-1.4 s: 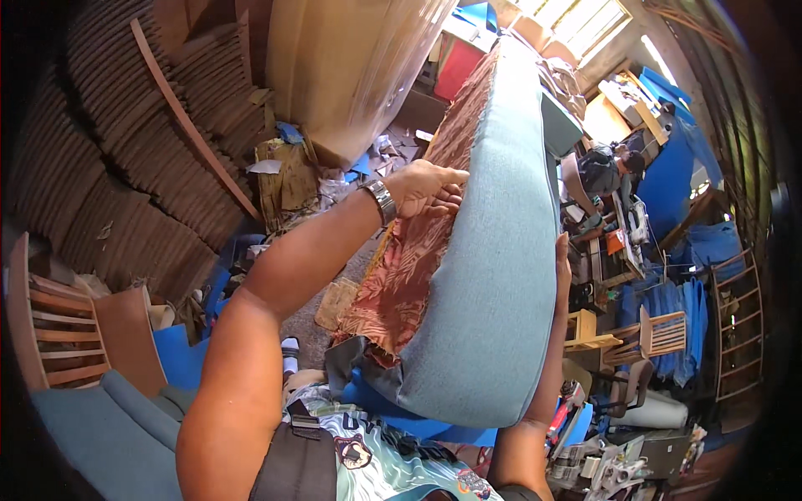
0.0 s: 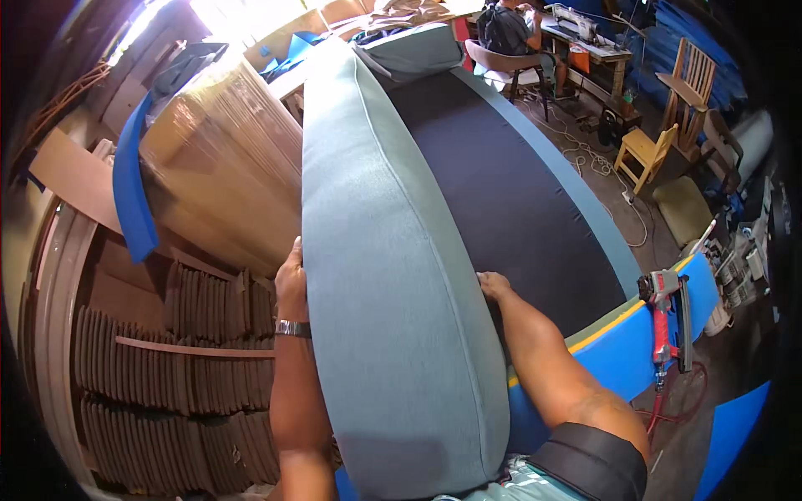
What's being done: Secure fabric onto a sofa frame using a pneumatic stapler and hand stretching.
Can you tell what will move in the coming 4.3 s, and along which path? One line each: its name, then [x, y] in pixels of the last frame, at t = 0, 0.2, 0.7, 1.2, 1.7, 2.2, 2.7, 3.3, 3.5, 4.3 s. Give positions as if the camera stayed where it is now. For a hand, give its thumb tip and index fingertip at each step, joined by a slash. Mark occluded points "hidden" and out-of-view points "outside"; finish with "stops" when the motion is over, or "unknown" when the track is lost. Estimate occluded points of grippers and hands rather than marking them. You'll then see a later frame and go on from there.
teal sofa backrest fabric: [382, 250] [382, 254] [380, 258] [388, 268] [395, 297] [368, 236] [378, 271] [401, 289] [400, 252] [378, 258]
left hand: [301, 238]/[313, 241] [305, 247]/[305, 243] [302, 251]/[309, 247] [316, 259]/[312, 245] [311, 247]/[324, 245] [294, 259]/[299, 259] [318, 256]/[315, 245] [318, 224]/[324, 213] [329, 229]/[324, 216] [322, 244]/[321, 230]
right hand: [474, 267]/[482, 270] [472, 264]/[471, 274] [417, 214]/[405, 188] [380, 169]/[367, 148] [330, 282]/[325, 233] [301, 317]/[287, 297] [317, 220]/[323, 185] [314, 289]/[309, 242] [336, 200]/[356, 161] [352, 409]/[321, 361]

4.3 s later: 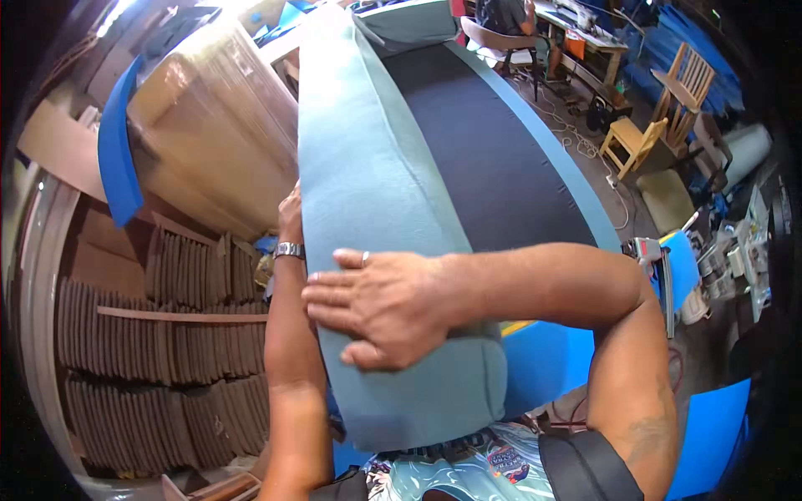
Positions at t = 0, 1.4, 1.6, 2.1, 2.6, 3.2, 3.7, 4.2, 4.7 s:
red and grey pneumatic stapler: [653, 263] [647, 385] [635, 447] outside [331, 407] [300, 277] [315, 278] [317, 269] [313, 257]
teal sofa backrest fabric: [370, 207] [409, 198] [405, 185] [370, 168] [360, 162] [357, 160] [359, 151] [351, 145] [353, 133]
left hand: [310, 198]/[311, 184] [324, 169]/[343, 171] [324, 176]/[343, 177] [330, 199]/[343, 204] [334, 200]/[336, 211] [327, 213]/[324, 228] [330, 216]/[326, 225] [329, 201]/[328, 223] [336, 205]/[329, 217]
right hand: [347, 350]/[314, 302] [646, 394]/[638, 398] [626, 465]/[616, 452] outside [284, 382]/[303, 391] [277, 256]/[284, 261] [293, 253]/[297, 260] [300, 251]/[305, 255] [292, 241]/[300, 251]

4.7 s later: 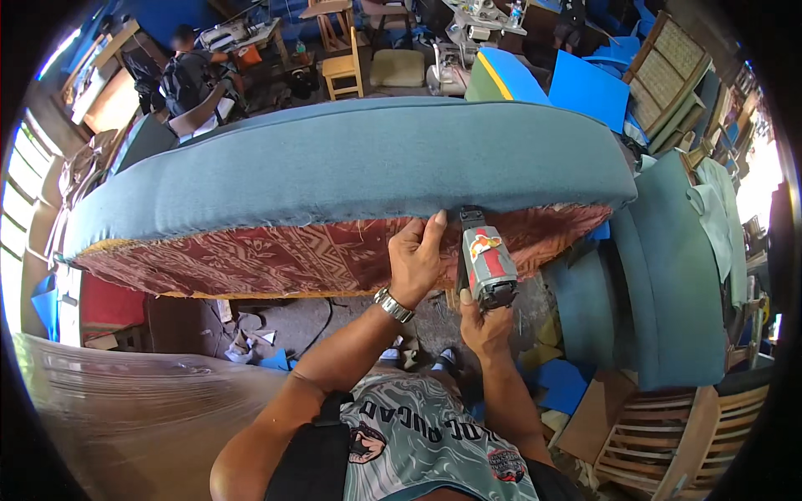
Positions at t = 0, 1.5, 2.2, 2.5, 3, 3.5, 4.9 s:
red and grey pneumatic stapler: [486, 261] [474, 288] [470, 266] [458, 262] [464, 284] [435, 269] [615, 283]
teal sofa backrest fabric: [363, 163] [387, 170] [395, 160] [383, 167] [369, 163] [382, 173] [445, 144]
left hand: [440, 214]/[434, 243] [436, 201]/[470, 167] [432, 208]/[476, 178] [437, 200]/[475, 159] [413, 203]/[446, 154] [385, 164]/[418, 109] [346, 158]/[340, 137]
right hand: [456, 294]/[471, 283] [445, 322]/[463, 300] [431, 292]/[458, 276] [427, 285]/[445, 271] [427, 306]/[445, 295] [405, 296]/[424, 278] [609, 296]/[606, 299]

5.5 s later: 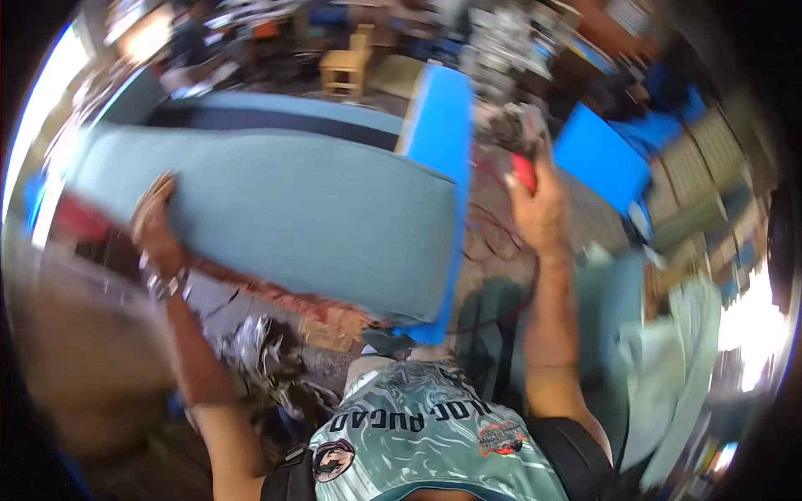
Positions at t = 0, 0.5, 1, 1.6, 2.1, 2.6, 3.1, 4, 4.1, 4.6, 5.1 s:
red and grey pneumatic stapler: [523, 144] [427, 84] [419, 102] [425, 96] stops
teal sofa backrest fabric: [263, 207] [253, 213] [253, 213] [258, 219] [274, 215] [255, 211] [246, 224] [268, 217] [262, 214] [262, 231] [216, 274]
left hand: [155, 206]/[169, 180] [223, 386]/[234, 381] [170, 214]/[146, 203] [208, 282]/[223, 285] [228, 284]/[245, 294] [218, 278]/[247, 282] [196, 269]/[214, 261] [212, 278]/[222, 276] [214, 279]/[219, 274] [251, 293]/[224, 294] [255, 321]/[230, 320]
right hand: [514, 176]/[537, 137] [435, 106]/[427, 81] [425, 115]/[417, 97] [281, 110]/[255, 135] [299, 137]/[261, 143] [308, 136]/[266, 143] [248, 119]/[225, 149] [202, 175]/[187, 151] [186, 175]/[176, 149] [239, 76]/[213, 118] [260, 213]/[261, 228]

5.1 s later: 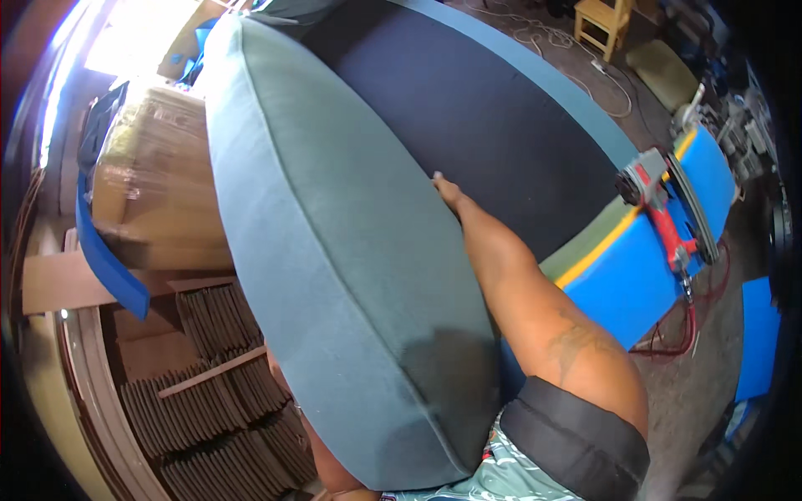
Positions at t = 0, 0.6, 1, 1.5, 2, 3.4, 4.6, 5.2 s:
teal sofa backrest fabric: [326, 238] [356, 233] [376, 250] [367, 261] [352, 245] [349, 257] [365, 251] [336, 261]
left hand: [312, 335]/[294, 321] [309, 296]/[294, 280] [303, 280]/[294, 261] [294, 324]/[312, 307] [303, 332]/[301, 308] [283, 268]/[273, 250] [282, 240]/[279, 233] [269, 265]/[264, 250]
right hand: [422, 168]/[422, 178] [271, 143]/[278, 112] [301, 341]/[277, 270] [298, 304]/[288, 242] [390, 140]/[353, 104] [324, 428]/[299, 389] [268, 312]/[258, 286] outside/[387, 484]

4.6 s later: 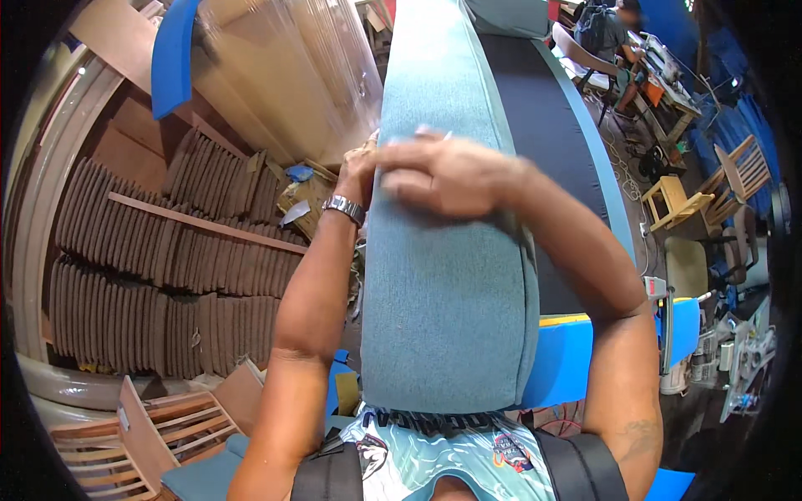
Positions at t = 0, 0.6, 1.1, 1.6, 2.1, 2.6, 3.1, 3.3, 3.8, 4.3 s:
red and grey pneumatic stapler: [659, 304] [659, 304] [659, 304] [653, 305] outside [331, 412] [334, 218] [340, 210] [353, 209] [359, 212]
teal sofa backrest fabric: [445, 207] [436, 192] [386, 160] [454, 182] [485, 171] [493, 160] [477, 149] [477, 151] [478, 152] [455, 123]
left hand: [389, 146]/[383, 141] [355, 155]/[357, 142] [355, 147]/[356, 136] [389, 135]/[391, 126] [406, 150]/[403, 168] [405, 158]/[412, 169] [404, 175]/[396, 185] [399, 176]/[385, 183] [400, 175]/[391, 187] [507, 122]/[545, 128]
right hand: [405, 172]/[390, 152] [435, 439]/[407, 399] [637, 340]/[655, 326] [646, 319]/[654, 328] outside [298, 413]/[331, 404] [323, 222]/[345, 224] [331, 207]/[350, 215] [347, 202]/[358, 209] [356, 205]/[366, 206]

